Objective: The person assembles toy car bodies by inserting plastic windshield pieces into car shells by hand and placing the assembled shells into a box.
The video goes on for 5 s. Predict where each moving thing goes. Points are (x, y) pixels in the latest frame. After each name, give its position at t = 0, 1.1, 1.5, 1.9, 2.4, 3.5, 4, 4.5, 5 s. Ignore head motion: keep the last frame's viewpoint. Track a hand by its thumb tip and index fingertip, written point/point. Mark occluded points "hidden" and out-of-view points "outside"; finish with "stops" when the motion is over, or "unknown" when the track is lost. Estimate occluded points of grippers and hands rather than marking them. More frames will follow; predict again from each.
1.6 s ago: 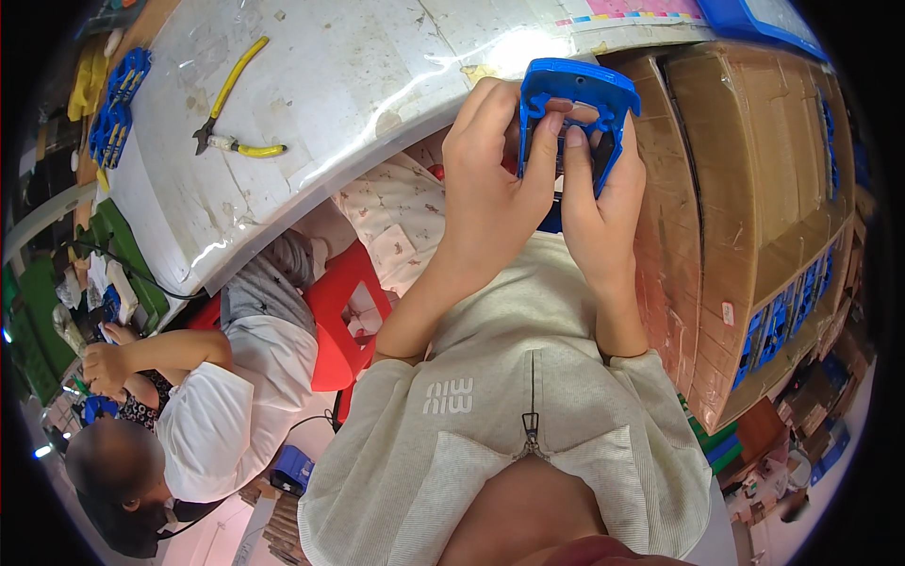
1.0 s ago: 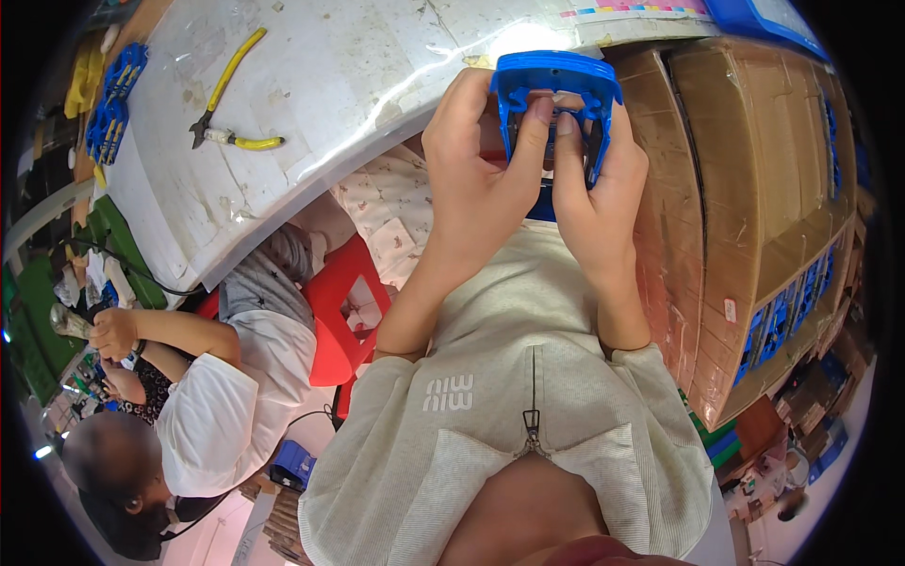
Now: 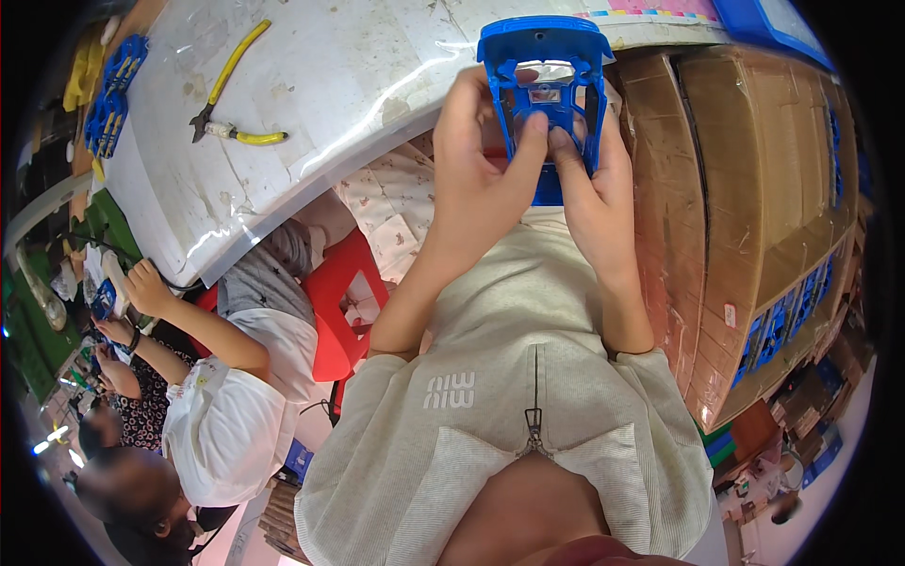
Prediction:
blue toy car shell: (546, 105) (168, 186) (168, 186) (168, 186) (168, 186) hidden hidden hidden hidden
blue toy car shell: hidden (850, 184) (850, 184) (850, 184) (844, 180) (771, 363) (684, 172) (668, 162) (649, 148)
clear plastic windshield: hidden hidden hidden hidden (236, 19) (541, 92) (584, 160) (529, 146) (545, 134)
left hand: (541, 111)/(518, 86) (190, 101)/(151, 112) (342, 17)/outside (303, 35)/(293, 24) (248, 12)/(236, 13) (538, 153)/(553, 129) (582, 209)/(597, 199) (522, 203)/(550, 171) (536, 209)/(562, 184)
right hand: (557, 129)/(552, 117) (827, 260)/(829, 249) (845, 196)/(847, 194) (833, 178)/(835, 185) (835, 181)/(840, 188) (761, 374)/(728, 306) (731, 189)/(667, 122) (717, 174)/(655, 118) (700, 154)/(643, 108)

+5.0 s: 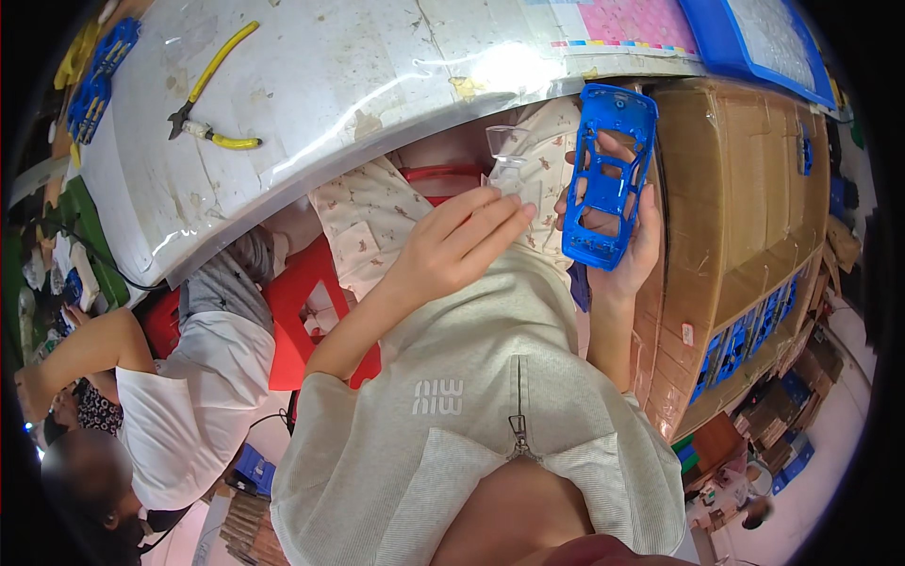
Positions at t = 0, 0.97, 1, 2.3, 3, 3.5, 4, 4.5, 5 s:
blue toy car shell: (608, 175) (577, 188) (578, 187) (558, 181) (557, 177) (549, 172) (235, 140) (131, 185) (131, 185)
clear plastic windshield: (509, 158) (580, 196) (581, 196) (556, 184) (555, 183) (551, 169) (244, 139) hidden hidden
left hand: (496, 230)/(522, 207) (566, 251)/(578, 217) (566, 253)/(576, 216) (555, 163)/(544, 144) (547, 159)/(538, 140) (539, 148)/(526, 133) (209, 111)/(211, 115) (132, 90)/(102, 86) (134, 56)/(126, 47)
right hand: (659, 182)/(607, 137) (633, 197)/(592, 140) (632, 197)/(593, 140) (565, 171)/(563, 165) (563, 174)/(562, 162) (552, 197)/(552, 170) (493, 235)/(511, 141) (517, 197)/(515, 150) (738, 305)/(746, 291)

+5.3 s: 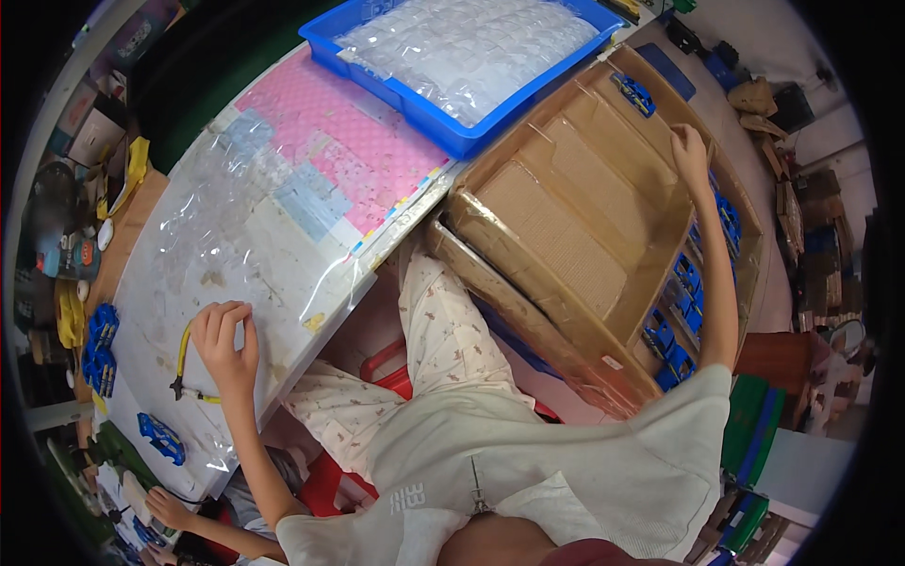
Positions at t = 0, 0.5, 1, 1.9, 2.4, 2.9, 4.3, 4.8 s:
blue toy car shell: (632, 93) (632, 93) (652, 93) (419, 448) (370, 389) (362, 386) (370, 375) (368, 375)
clear plastic windshield: hidden hidden (280, 280) (399, 359) (427, 387) (418, 377) (401, 364) (400, 364)
left hand: (244, 319)/(243, 310) (220, 332)/(222, 323) (294, 297)/(276, 280) (407, 386)/(408, 377) (416, 425)/(414, 429) (419, 411)/(418, 407) (387, 354)/(371, 350) (385, 354)/(376, 346)
right hand: (675, 131)/(675, 126) (662, 113)/(666, 108) (658, 96)/(670, 107) (617, 400)/(553, 335) (473, 337)/(420, 328) (442, 346)/(412, 327) (401, 351)/(400, 347) (400, 353)/(404, 349)

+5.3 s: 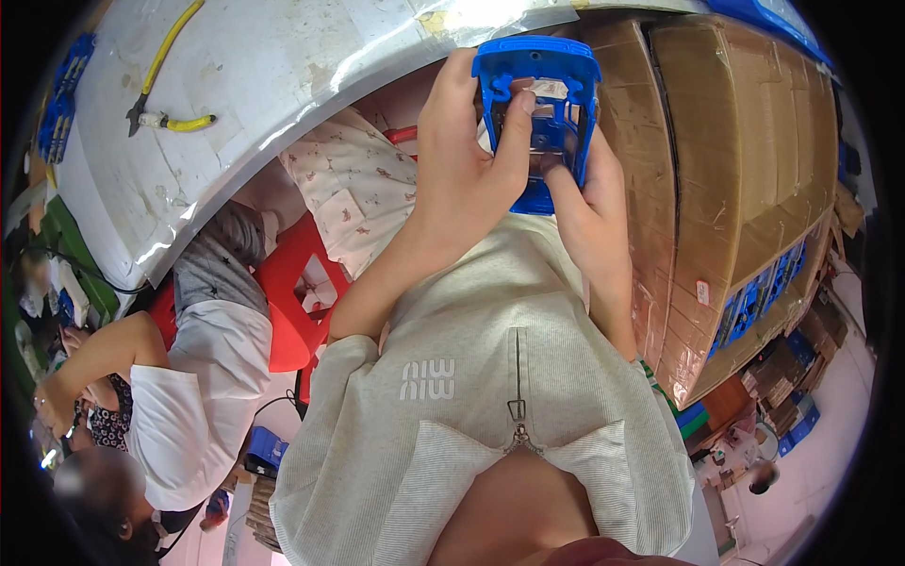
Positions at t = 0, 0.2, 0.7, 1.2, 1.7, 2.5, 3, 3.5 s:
blue toy car shell: (537, 122) (529, 118) (649, 139) (468, 106) (47, 246) (51, 237) stops
blue toy car shell: hidden hidden hidden hidden (735, 292) (625, 138) (628, 119) (673, 119)
clear plastic windshield: hidden hidden hidden hidden hidden (142, 1) outside (524, 63)
left hand: (526, 101)/(519, 79) (513, 93)/(502, 65) (473, 94)/(405, 39) (412, 88)/outside (108, 133)/(82, 165) (129, 21)/(122, 16) (292, 50)/(286, 18) (445, 105)/(430, 64)
right hand: (547, 155)/(540, 121) (544, 147)/(536, 116) (497, 174)/(548, 95) (705, 298)/(731, 286) (719, 273)/(732, 279) (648, 229)/(662, 143) (700, 162)/(609, 71) (737, 131)/(606, 30)

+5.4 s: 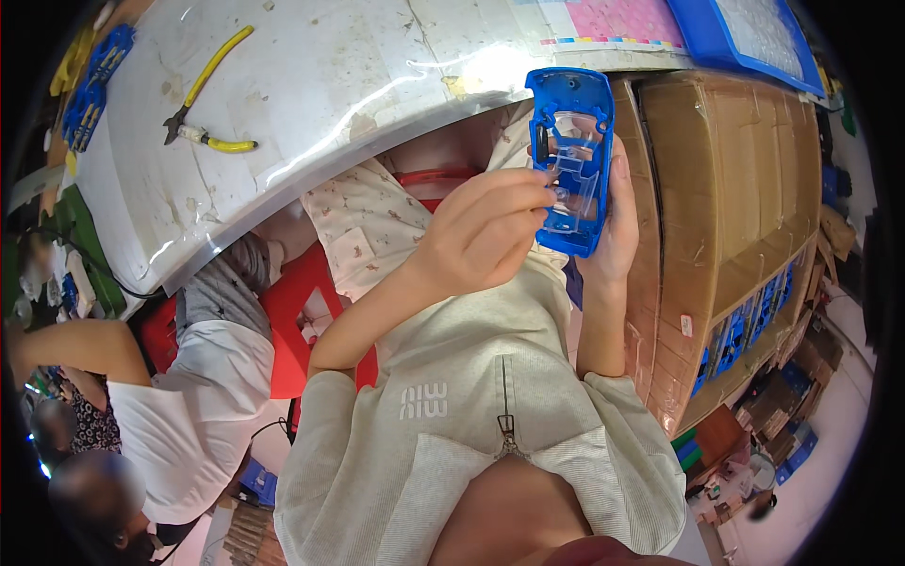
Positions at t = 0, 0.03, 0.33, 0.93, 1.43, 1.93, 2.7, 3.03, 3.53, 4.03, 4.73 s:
blue toy car shell: (570, 160) (570, 160) (559, 164) (536, 161) (538, 157) (518, 155) (511, 141) (518, 136) (117, 171) (123, 192) (123, 192)
blue toy car shell: hidden hidden hidden hidden hidden hidden hidden hidden (761, 355) (481, 45) (513, 61)
clear plastic windshield: (573, 181) (573, 178) (564, 176) (537, 167) (537, 164) (525, 157) hidden hidden hidden hidden hidden
left hand: (534, 218)/(536, 220) (531, 214)/(536, 221) (564, 241)/(551, 212) (522, 144)/(510, 127) (527, 142)/(514, 117) (512, 136)/(504, 123) (519, 131)/(480, 68) (531, 125)/(491, 60) (138, 144)/(94, 170) (196, 31)/(177, 15) (283, 43)/(286, 27)
right hand: (626, 156)/(581, 121) (622, 157)/(577, 122) (615, 155)/(572, 116) (536, 167)/(531, 144) (545, 146)/(535, 131) (533, 179)/(524, 152) (709, 290)/(712, 278) (692, 366)/(695, 376) (765, 357)/(765, 383) (488, 43)/(558, 52) (501, 95)/(559, 62)

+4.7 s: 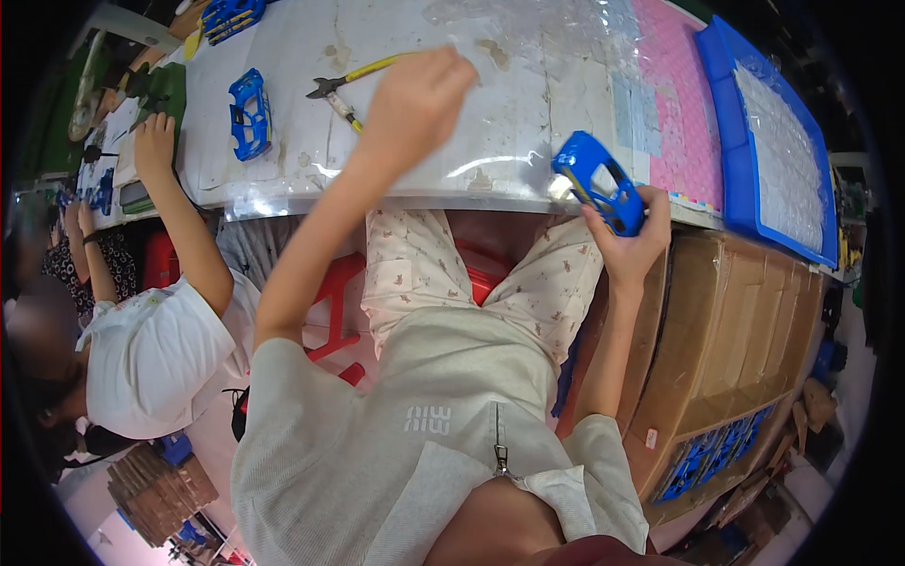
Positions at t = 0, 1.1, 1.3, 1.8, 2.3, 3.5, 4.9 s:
blue toy car shell: (600, 184) (619, 265) (609, 264) (598, 260) (580, 266) (575, 257) (583, 252)
clear plastic windshield: (478, 74) (609, 283) (607, 277) (599, 267) (579, 280) (570, 262) (576, 256)
left hand: (459, 87)/(469, 77) (567, 319)/(577, 323) (573, 315)/(588, 313) (575, 318)/(591, 303) (581, 247)/(569, 230) (571, 236)/(565, 216) (573, 235)/(571, 217)
right hand: (582, 206)/(630, 197) (659, 280)/(623, 234) (649, 281)/(615, 240) (643, 276)/(611, 231) (627, 278)/(597, 232) (583, 250)/(580, 238) (587, 244)/(589, 240)

